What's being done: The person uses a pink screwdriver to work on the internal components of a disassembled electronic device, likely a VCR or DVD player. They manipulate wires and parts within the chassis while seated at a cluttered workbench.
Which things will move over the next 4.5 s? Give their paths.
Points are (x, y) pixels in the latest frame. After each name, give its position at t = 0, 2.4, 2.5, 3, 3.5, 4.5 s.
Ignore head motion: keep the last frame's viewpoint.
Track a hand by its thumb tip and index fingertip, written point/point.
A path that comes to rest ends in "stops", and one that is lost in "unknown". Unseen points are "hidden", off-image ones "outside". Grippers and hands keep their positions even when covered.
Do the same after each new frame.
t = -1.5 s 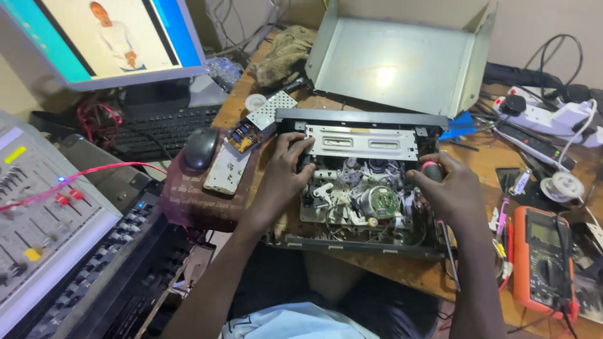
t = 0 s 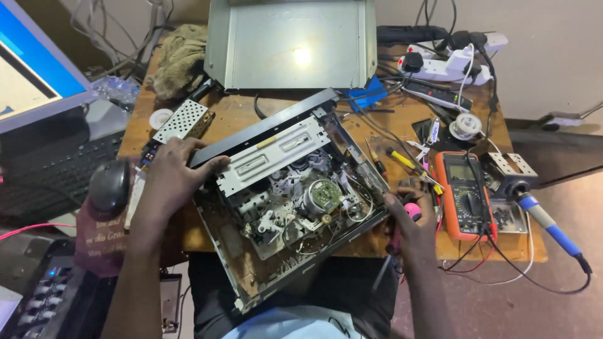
open VCR chassis: (287, 198) (289, 157) (290, 156) (297, 152) (295, 155) (299, 166)
pink-handled screwdriver: (398, 237) hidden (390, 94) (383, 209) (379, 200) (388, 190)
left hand: (224, 157)/(208, 150) (221, 191)/(208, 170) (227, 195)/(212, 172) (263, 203)/(263, 167) (265, 199)/(261, 166) (234, 212)/(214, 184)

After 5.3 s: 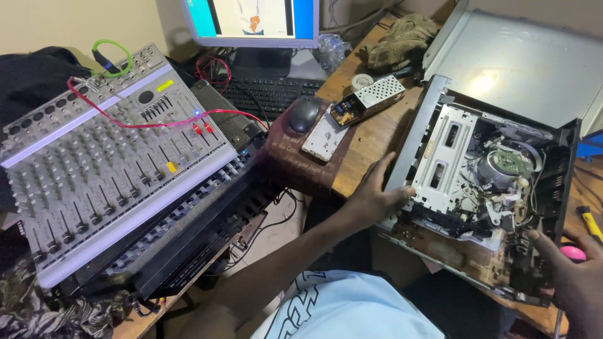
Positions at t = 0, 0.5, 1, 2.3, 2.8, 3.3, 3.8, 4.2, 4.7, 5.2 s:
open VCR chassis: (481, 188) (470, 188) (460, 176) (463, 178) (460, 176) (465, 175) (446, 186) (440, 182) (446, 177) (447, 173)
pink-handled screwdriver: (571, 258) (563, 257) (562, 226) (570, 211) (590, 216) outside (568, 238) outside (586, 257) (574, 226)
left hand: (413, 190)/(393, 153) (403, 185)/(393, 151) (402, 181)/(385, 146) (415, 196)/(391, 159) (428, 204)/(393, 161) (431, 183)/(390, 145) (414, 186)/(383, 152) (406, 180)/(379, 139) (409, 177)/(382, 141) (419, 178)/(384, 152)
right hand: (533, 233)/(552, 230) (535, 245)/(547, 230) (530, 219)/(540, 202) (541, 208)/(551, 191) (553, 208)/(562, 191) (584, 234)/(596, 219) (539, 222)/(550, 217) outside (557, 232)/(563, 227) (555, 217)/(555, 218)

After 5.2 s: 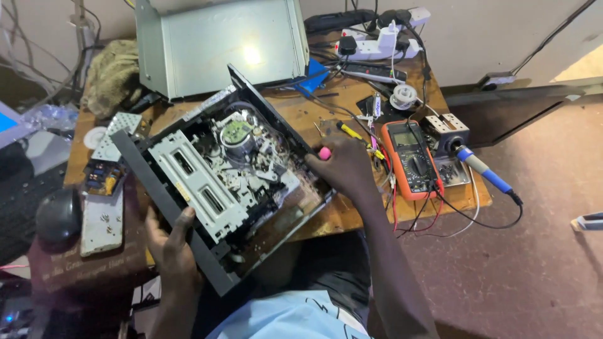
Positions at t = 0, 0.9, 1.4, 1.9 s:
open VCR chassis: (224, 177) (234, 166) stops
pink-handled screwdriver: (324, 154) (406, 142) (324, 217) (323, 237)
left hand: (190, 210)/(155, 202) (215, 216)/(208, 195) (269, 233)/(271, 225) (290, 239)/(292, 237)
right hand: (309, 158)/(313, 156) (401, 153)/(406, 152) (307, 220)/(302, 215) (293, 246)/(301, 238)

